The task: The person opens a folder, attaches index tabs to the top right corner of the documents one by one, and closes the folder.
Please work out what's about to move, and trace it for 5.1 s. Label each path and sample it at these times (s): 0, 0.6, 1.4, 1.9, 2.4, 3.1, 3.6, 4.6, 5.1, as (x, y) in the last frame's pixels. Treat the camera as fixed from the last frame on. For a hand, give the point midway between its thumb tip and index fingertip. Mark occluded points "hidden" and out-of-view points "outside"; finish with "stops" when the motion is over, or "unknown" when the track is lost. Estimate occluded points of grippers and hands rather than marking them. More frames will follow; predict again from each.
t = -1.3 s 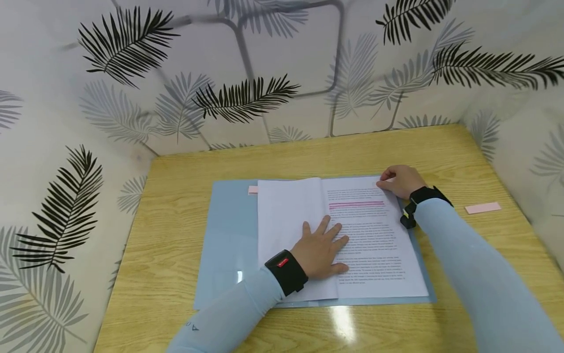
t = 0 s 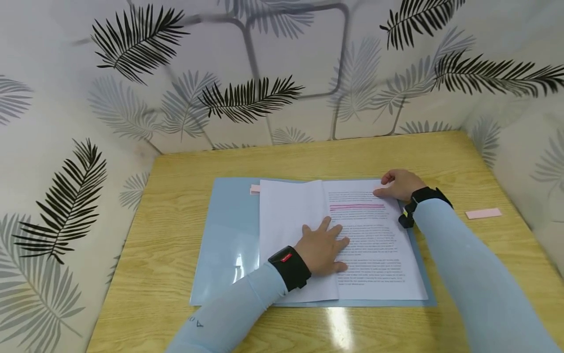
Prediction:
right hand: (372, 188) (375, 185) (373, 184) (373, 186) (376, 183) (377, 182) (376, 183) (391, 235) (393, 241)

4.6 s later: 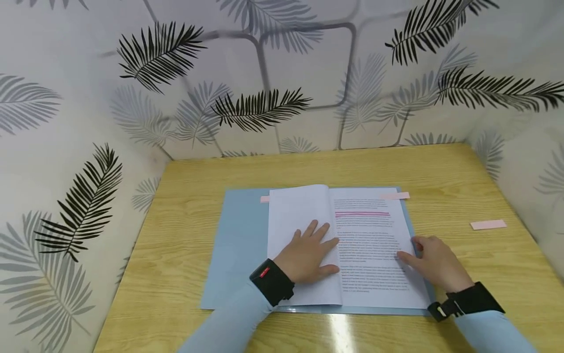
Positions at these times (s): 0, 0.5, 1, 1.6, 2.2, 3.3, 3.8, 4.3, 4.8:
document page with pink highlight: (374, 246) (374, 246) (374, 247) (375, 246) (373, 246) (335, 236) (301, 246) stops
pink index tab: (396, 196) (396, 196) (396, 196) (395, 193) (395, 189) (327, 161) (264, 194) (264, 200) (264, 200)
left hand: (335, 248) (289, 247) unknown
right hand: (396, 242) (398, 248) (399, 248) (402, 246) (403, 236) (336, 231) (322, 248) unknown

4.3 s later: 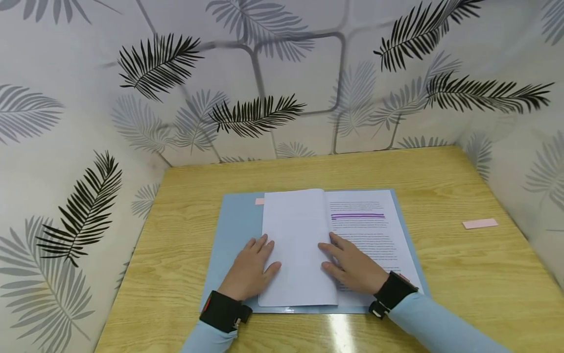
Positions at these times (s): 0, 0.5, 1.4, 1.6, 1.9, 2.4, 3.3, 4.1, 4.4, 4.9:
pad of pink index tabs: (480, 224) (480, 224) (480, 224) (480, 224) (480, 224) (476, 224) (347, 239) (319, 250) stops

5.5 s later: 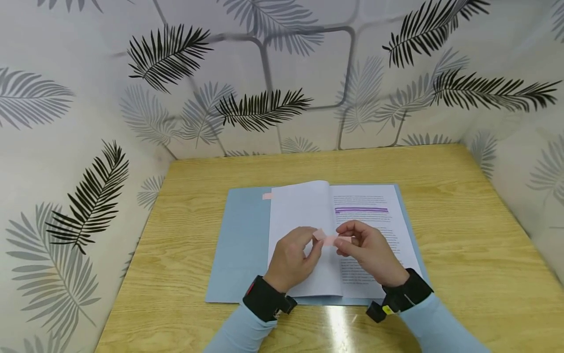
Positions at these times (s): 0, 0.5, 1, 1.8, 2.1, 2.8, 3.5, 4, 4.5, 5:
pad of pink index tabs: (333, 240) (337, 242) (341, 241) (344, 240) (345, 240) (346, 240) (435, 216) (483, 217) (483, 217) (490, 219)
pink index tab: hidden hidden (322, 244) (321, 245) (322, 244) (315, 248) (290, 249) stops
left hand: (321, 236) (325, 237) (325, 238) (323, 242) (324, 244) (317, 244) (297, 244) stops
right hand: (332, 232) (326, 237) (328, 235) (330, 234) (330, 234) (336, 232) (421, 209) (474, 209) (468, 210) (452, 219)

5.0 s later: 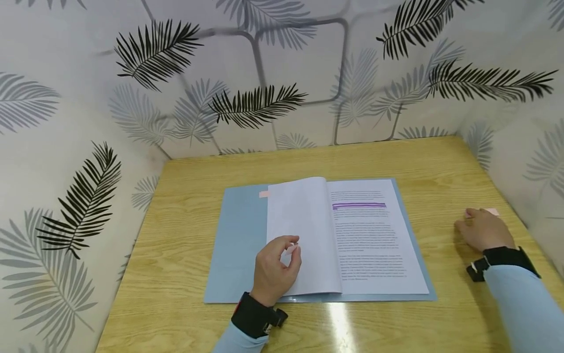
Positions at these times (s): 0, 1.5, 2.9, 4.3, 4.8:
pink index tab: (290, 249) (327, 257) (334, 258) (388, 206) (389, 192)
left hand: (299, 240) (318, 260) (321, 257) (347, 233) (345, 236)
right hand: (449, 213) (320, 254) (335, 249) (380, 203) (381, 189)

